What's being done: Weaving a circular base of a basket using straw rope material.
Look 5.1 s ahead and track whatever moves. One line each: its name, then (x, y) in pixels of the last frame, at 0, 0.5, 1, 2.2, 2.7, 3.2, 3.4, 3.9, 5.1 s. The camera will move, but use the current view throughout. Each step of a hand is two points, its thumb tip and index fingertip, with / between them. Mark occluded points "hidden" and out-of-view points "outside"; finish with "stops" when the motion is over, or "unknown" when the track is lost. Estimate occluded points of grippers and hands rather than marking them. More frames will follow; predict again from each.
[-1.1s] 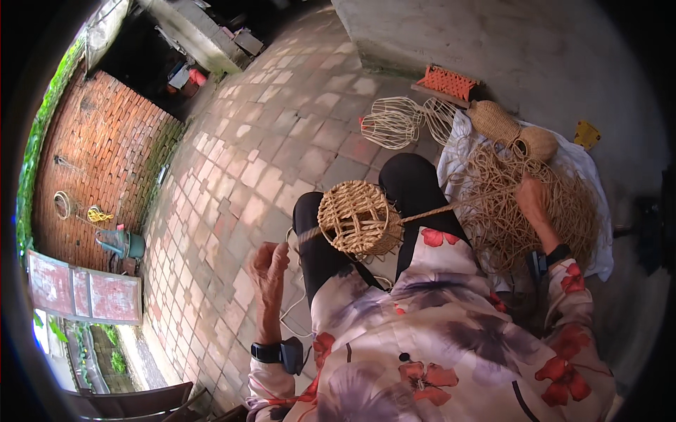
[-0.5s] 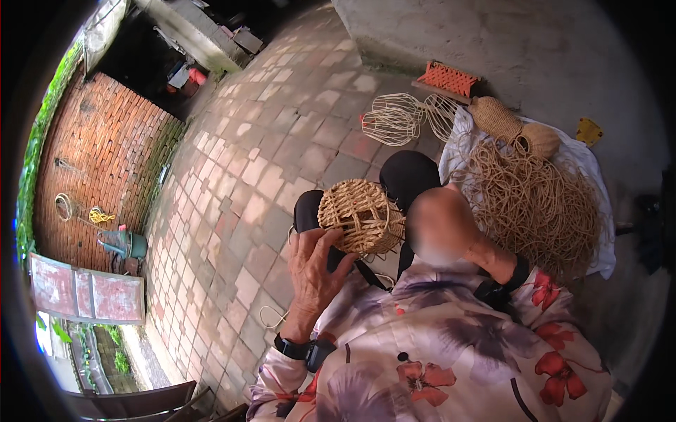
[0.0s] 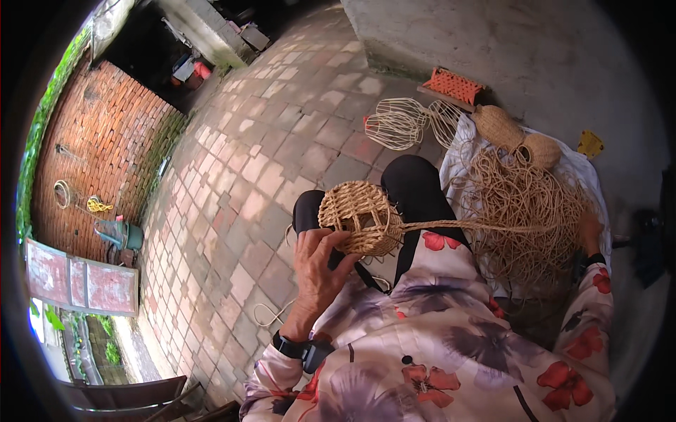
straw rope weaving strand: (475, 225) (404, 232) (376, 208) (417, 193) (416, 185) (460, 220) (435, 233) (428, 218) (389, 207)
left hand: (357, 258)/(345, 234) (382, 248)/(375, 226) (382, 243)/(378, 223) (381, 246)/(376, 242) (379, 237)/(380, 227) (386, 227)/(391, 222) (380, 225)/(379, 218) (351, 218)/(345, 215) (371, 229)/(383, 195)
right hand: (575, 215)/(579, 209) (411, 240)/(410, 232) (378, 206)/(381, 199) (390, 240)/(397, 233) (400, 224)/(403, 219) (567, 195)/(567, 199) (540, 192)/(544, 197) (475, 218)/(476, 218) (393, 209)/(400, 210)

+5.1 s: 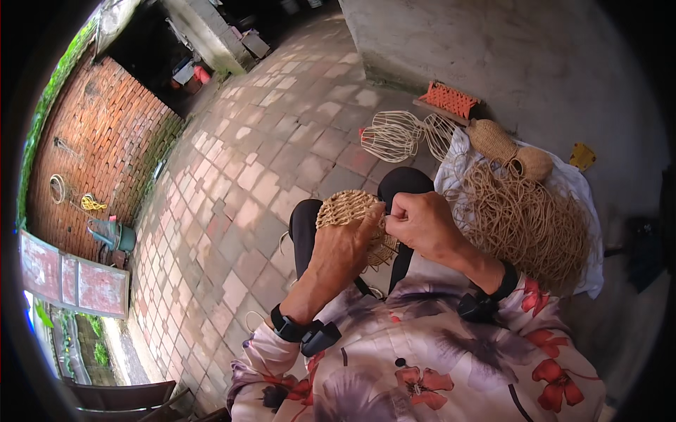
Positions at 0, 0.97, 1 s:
left hand: (367, 238)/(379, 204) (358, 230)/(367, 183) (359, 230)/(369, 183)

